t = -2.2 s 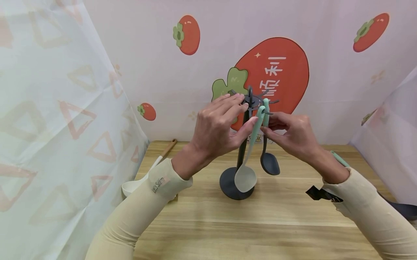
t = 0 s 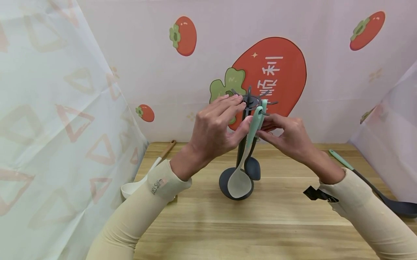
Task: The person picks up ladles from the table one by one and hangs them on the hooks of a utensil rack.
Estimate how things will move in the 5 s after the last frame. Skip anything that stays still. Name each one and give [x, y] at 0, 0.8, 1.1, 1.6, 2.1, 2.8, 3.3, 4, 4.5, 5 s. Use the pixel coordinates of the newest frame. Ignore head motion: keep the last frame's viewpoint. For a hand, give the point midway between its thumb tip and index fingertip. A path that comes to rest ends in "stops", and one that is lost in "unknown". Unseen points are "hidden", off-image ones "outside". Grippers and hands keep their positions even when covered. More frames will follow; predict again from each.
right hand: [256, 128] [261, 128] [265, 128] [271, 125] [277, 122] [284, 121] [289, 122] [296, 128] [299, 133] [301, 139]

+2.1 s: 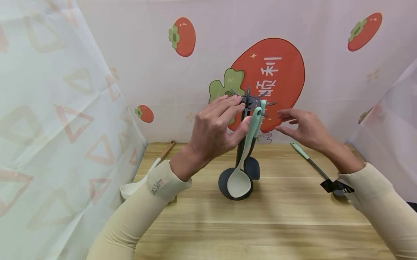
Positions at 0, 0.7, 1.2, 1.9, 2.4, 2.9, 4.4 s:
right hand: [276, 122] [283, 121] [288, 122] [294, 128] [298, 133] [300, 139] [304, 153]

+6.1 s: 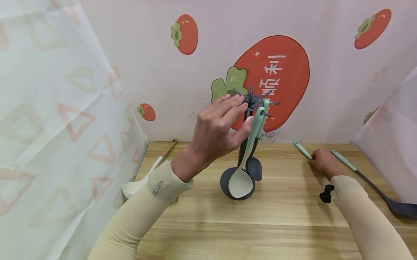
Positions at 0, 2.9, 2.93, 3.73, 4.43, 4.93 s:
dark ladle with mint handle: [321, 168] [329, 164] [330, 164] [338, 168] [343, 168] [345, 168]
right hand: [310, 163] [319, 155] [319, 155] [329, 156] [334, 156] [338, 157]

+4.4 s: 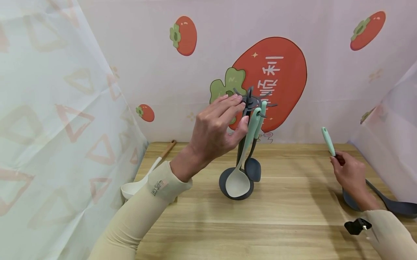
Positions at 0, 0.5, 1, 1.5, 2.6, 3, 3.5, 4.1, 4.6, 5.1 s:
dark ladle with mint handle: [340, 168] [342, 168] [343, 167] [341, 164] [321, 148] [313, 144] [305, 139] [296, 133] [292, 132] [292, 131]
right hand: [332, 155] [335, 156] [336, 156] [335, 152] [313, 138] [305, 135] [297, 131] [286, 124] [281, 124] [282, 123]

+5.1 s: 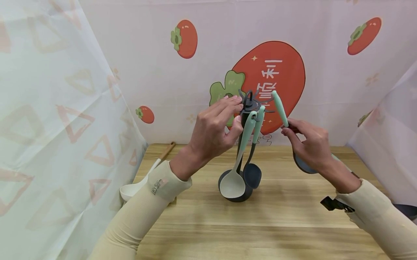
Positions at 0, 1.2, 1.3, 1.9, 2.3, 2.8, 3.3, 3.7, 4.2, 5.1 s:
dark ladle with mint handle: [291, 134] [286, 136] [285, 136] [277, 137] [274, 138] [268, 138] [263, 138] [259, 139] [257, 139] [256, 141]
right hand: [281, 126] [276, 130] [275, 131] [269, 132] [266, 135] [261, 134] [257, 133] [255, 132] [253, 133] [260, 134]

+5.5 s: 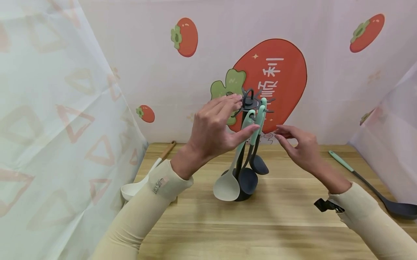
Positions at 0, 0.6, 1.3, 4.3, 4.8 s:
right hand: [275, 133] [294, 133] [317, 138] unknown

